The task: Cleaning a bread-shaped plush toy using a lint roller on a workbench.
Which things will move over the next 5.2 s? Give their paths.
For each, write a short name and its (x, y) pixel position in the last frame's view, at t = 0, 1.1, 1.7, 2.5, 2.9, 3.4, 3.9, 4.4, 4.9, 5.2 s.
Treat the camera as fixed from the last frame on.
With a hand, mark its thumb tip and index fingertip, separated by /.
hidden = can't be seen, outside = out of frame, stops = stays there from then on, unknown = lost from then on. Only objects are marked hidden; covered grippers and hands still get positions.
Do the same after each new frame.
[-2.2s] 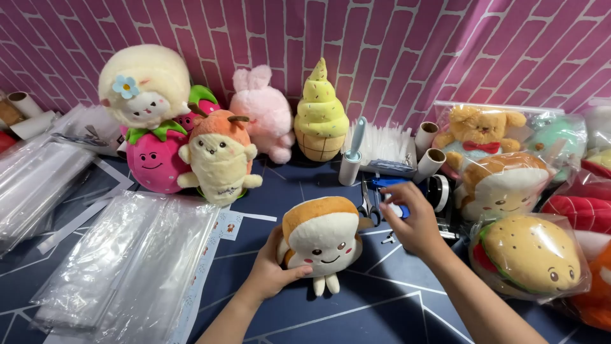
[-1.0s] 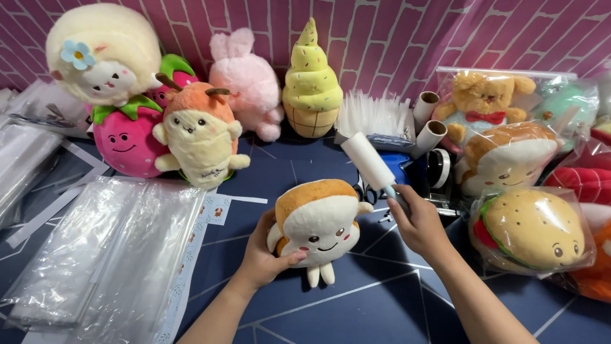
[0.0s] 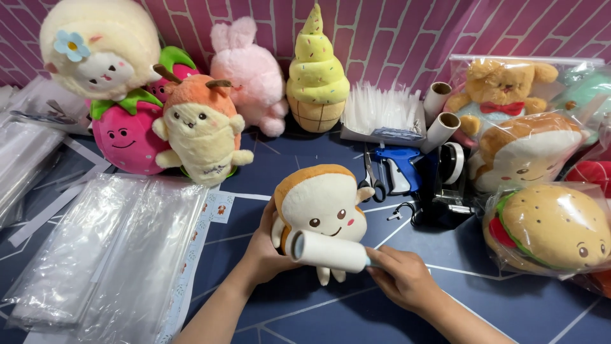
bread-slice plush toy: (320, 208) (318, 209) (322, 212) (310, 208) (319, 209) (317, 206) (318, 208) (307, 205) (301, 201) (307, 203)
lint roller with light blue handle: (334, 253) (362, 206) (365, 202) (354, 202) (319, 260) (340, 235) (346, 228) (358, 217) (354, 227) (312, 271)
left hand: (310, 259)/(280, 190) (310, 252)/(290, 203) (314, 257)/(293, 205) (297, 248)/(277, 199) (303, 248)/(283, 199) (281, 216)/(291, 196) (281, 211)/(295, 198) (270, 200)/(287, 194) (264, 201)/(282, 191) (269, 204)/(281, 191)
right hand: (370, 267)/(362, 249) (384, 251)/(383, 234) (384, 248)/(389, 230) (379, 238)/(387, 241) (358, 272)/(369, 268) (368, 252)/(382, 259) (376, 248)/(391, 253) (385, 239)/(396, 248) (383, 247)/(396, 257) (344, 277)/(365, 276)

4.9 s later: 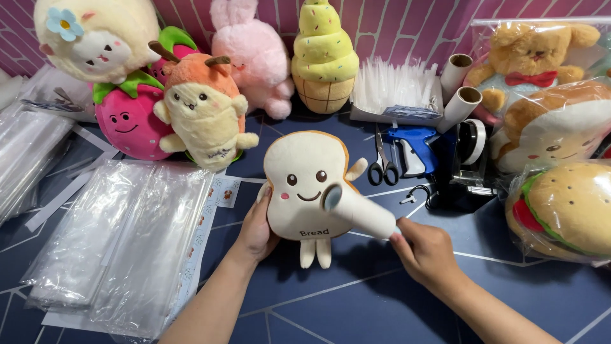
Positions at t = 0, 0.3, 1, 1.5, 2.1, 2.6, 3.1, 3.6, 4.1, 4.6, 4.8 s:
bread-slice plush toy: (307, 186) (314, 188) (318, 192) (317, 190) (310, 187) (319, 194) (324, 204) (325, 205) (323, 203) (321, 201) (318, 198)
lint roller with light blue handle: (364, 213) (320, 258) (318, 265) (318, 257) (319, 264) (335, 237) (353, 192) (349, 177) (348, 196) (309, 270) (359, 211)
left hand: (269, 187)/(288, 176) (275, 189)/(287, 177) (279, 192)/(293, 183) (278, 192)/(292, 182) (268, 190)/(290, 182) (278, 193)/(295, 180) (284, 201)/(300, 190) (289, 207)/(298, 188) (286, 204)/(296, 186) (281, 202)/(289, 188) (282, 193)/(295, 183)
right hand: (394, 234)/(408, 244) (354, 265)/(375, 263) (355, 271)/(380, 269) (353, 264)/(376, 263) (354, 269)/(378, 269) (369, 253)/(387, 255) (385, 220)/(403, 227) (383, 211)/(407, 221) (389, 226)/(409, 235) (350, 272)/(367, 274) (392, 232)/(401, 234)

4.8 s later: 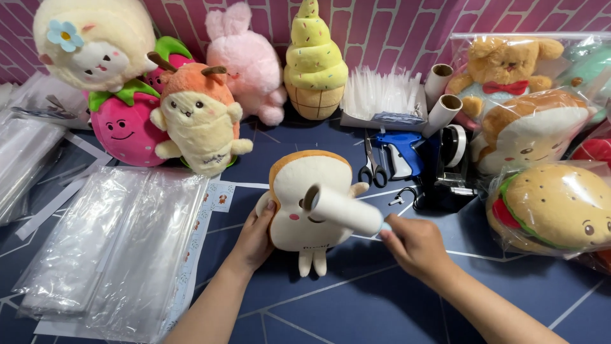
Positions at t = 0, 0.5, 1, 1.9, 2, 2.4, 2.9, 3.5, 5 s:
bread-slice plush toy: (310, 201) (305, 199) (294, 199) (303, 195) (307, 200) (305, 207) (304, 208) (306, 214) (281, 204)
lint roller with light blue handle: (349, 212) (311, 267) (350, 218) (321, 265) (343, 235) (308, 277) (325, 240) (342, 214) (347, 215)
left hand: (275, 197)/(288, 187) (266, 201)/(278, 194) (253, 197)/(279, 186) (260, 201)/(284, 190) (269, 205)/(291, 195) (268, 205)/(297, 193) (266, 201)/(300, 191) (268, 203)/(303, 199) (235, 195)/(277, 182)
right hand: (382, 231)/(390, 234) (347, 266)/(367, 261) (378, 239)/(390, 244) (352, 266)/(359, 253) (374, 247)/(375, 234) (345, 274)/(346, 266) (361, 255)/(356, 245) (376, 242)/(371, 232) (377, 243)/(375, 234)

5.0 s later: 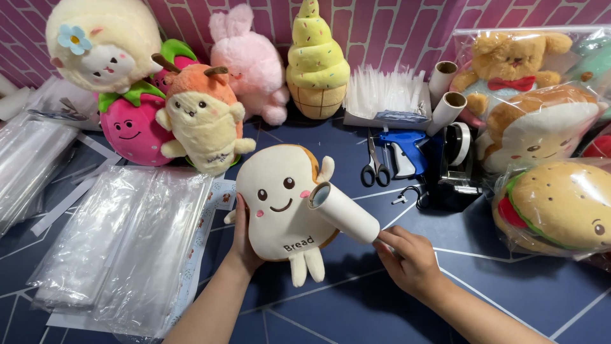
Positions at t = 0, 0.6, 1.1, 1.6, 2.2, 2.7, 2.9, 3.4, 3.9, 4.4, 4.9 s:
bread-slice plush toy: (284, 203) (311, 220) (315, 220) (314, 217) (314, 217) (310, 214) (307, 214) (300, 205) (301, 200) (309, 205) (310, 208)
lint roller with light blue handle: (348, 214) (349, 209) (338, 205) (303, 281) (330, 253) (323, 280) (361, 211) (345, 251) (321, 269) (308, 276) (309, 277)
left hand: (237, 193)/(280, 181) (258, 198)/(300, 198) (268, 196)/(299, 201) (269, 197)/(299, 207) (270, 193)/(299, 208) (266, 189)/(298, 201) (263, 189)/(298, 203) (255, 189)/(286, 194) (253, 185)/(286, 190) (263, 185)/(292, 196) (263, 186)/(295, 194)
right hand: (379, 243)/(377, 234) (384, 237)/(379, 226) (380, 233)/(376, 220) (354, 287)/(342, 280) (373, 271)/(368, 262) (369, 282)/(361, 277) (395, 237)/(391, 227) (381, 267)/(372, 257) (363, 274)/(357, 271) (353, 278)/(341, 276) (356, 282)/(343, 276)

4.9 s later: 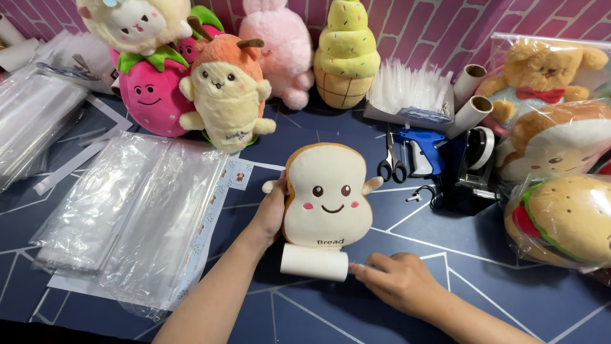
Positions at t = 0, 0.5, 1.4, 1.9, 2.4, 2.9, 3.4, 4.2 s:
lint roller with light blue handle: (319, 264) (339, 239) (337, 207) (325, 186) (315, 225) (310, 260) (318, 244) (345, 222)
right hand: (365, 273)/(353, 266) (376, 261)/(371, 251) (380, 239)/(372, 224) (369, 224)/(359, 207) (364, 252)/(352, 239) (360, 281)/(347, 271) (371, 269)/(355, 261) (392, 256)/(383, 243)

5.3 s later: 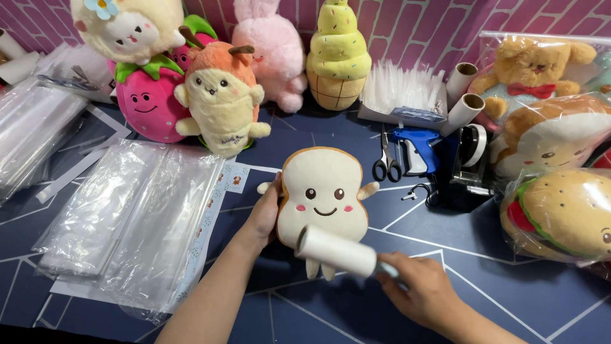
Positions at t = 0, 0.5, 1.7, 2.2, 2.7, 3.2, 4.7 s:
bread-slice plush toy: (321, 199) (312, 192) (298, 218) (301, 216) (307, 216) (316, 220) (324, 204)
lint roller with light blue handle: (342, 254) (340, 263) (337, 310) (357, 282) (367, 261) (367, 251) (364, 220)
left hand: (280, 172)/(305, 184) (271, 173)/(295, 186) (263, 182)/(283, 185) (260, 187)/(281, 188) (261, 191)/(280, 190) (279, 174)/(302, 172) (281, 182)/(315, 187)
right hand: (380, 275)/(374, 258) (373, 275)/(373, 267) (377, 302)/(370, 286) (384, 278)/(377, 267) (395, 266)/(403, 271) (391, 264)/(395, 270) (389, 244)/(387, 242)

